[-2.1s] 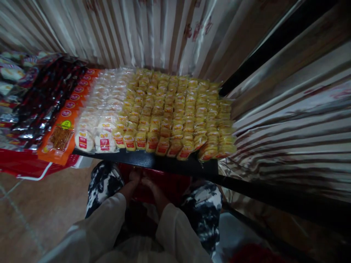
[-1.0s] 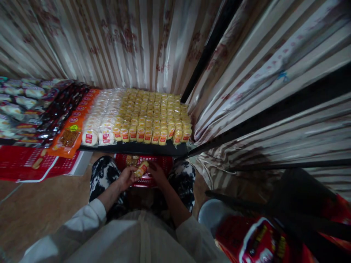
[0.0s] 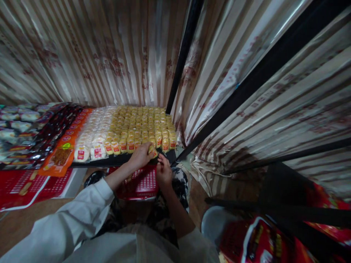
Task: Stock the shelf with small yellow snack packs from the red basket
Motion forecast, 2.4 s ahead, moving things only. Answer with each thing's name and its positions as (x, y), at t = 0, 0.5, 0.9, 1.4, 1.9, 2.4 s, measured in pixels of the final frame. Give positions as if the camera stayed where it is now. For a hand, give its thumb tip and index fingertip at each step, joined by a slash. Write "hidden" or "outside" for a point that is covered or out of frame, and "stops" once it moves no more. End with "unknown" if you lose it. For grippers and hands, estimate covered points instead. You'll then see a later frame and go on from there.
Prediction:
small yellow snack pack: (152, 152) (158, 150) (159, 148) stops
left hand: (152, 153)/(153, 145) (159, 149)/(159, 142) (160, 146)/(161, 140) (160, 145)/(162, 139) (160, 149)/(161, 145) (160, 154)/(162, 147)
right hand: (160, 164)/(160, 154) (165, 158)/(162, 148) (164, 157)/(163, 148) (164, 158)/(163, 149) (163, 160)/(159, 151) (161, 158)/(160, 149)

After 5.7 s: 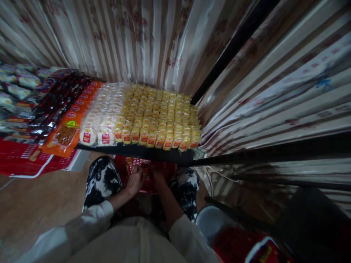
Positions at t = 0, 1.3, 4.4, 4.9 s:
small yellow snack pack: (145, 169) (177, 153) (179, 143) (179, 143)
left hand: (144, 174)/(144, 174) (176, 158)/(177, 151) unknown
right hand: (150, 167)/(150, 164) (181, 179)/(183, 165) unknown

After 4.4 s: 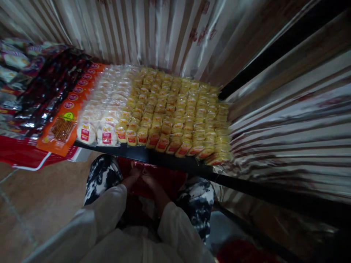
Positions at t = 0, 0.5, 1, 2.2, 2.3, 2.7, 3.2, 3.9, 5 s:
small yellow snack pack: hidden hidden (145, 165) (188, 166) (194, 163) (204, 160) (205, 158) (204, 156) (205, 155)

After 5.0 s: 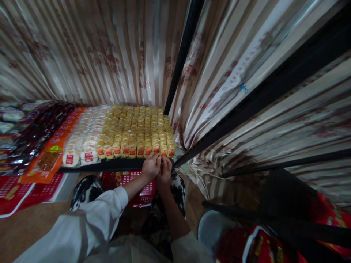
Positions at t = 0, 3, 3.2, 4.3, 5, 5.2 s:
small yellow snack pack: hidden (128, 182) (129, 184) (147, 163) (152, 157) (151, 156)
left hand: (159, 157)/(161, 155) (125, 184)/(124, 177) unknown
right hand: (160, 165)/(161, 156) (133, 183)/(132, 179) (136, 184)/(132, 179) (153, 165)/(153, 152) (157, 162)/(154, 156) (156, 162)/(154, 158)

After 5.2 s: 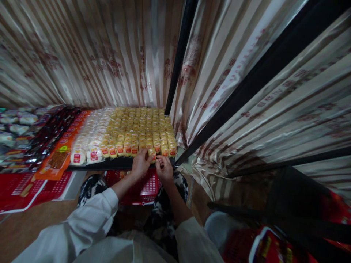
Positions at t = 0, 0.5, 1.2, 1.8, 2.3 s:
left hand: (152, 155)/(151, 149) (155, 154)/(153, 149) (156, 153)/(154, 148) (154, 155)/(154, 157) (154, 156)/(155, 158)

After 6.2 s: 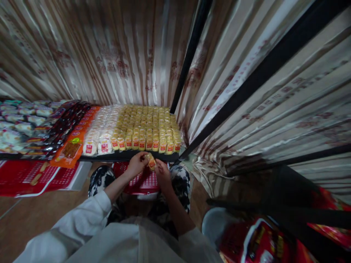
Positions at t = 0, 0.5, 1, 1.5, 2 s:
small yellow snack pack: (151, 161) (155, 147) (152, 146) stops
left hand: (149, 159)/(150, 155) (154, 147)/(157, 142) (152, 151)/(153, 142) (154, 153)/(157, 147) (155, 153)/(157, 147)

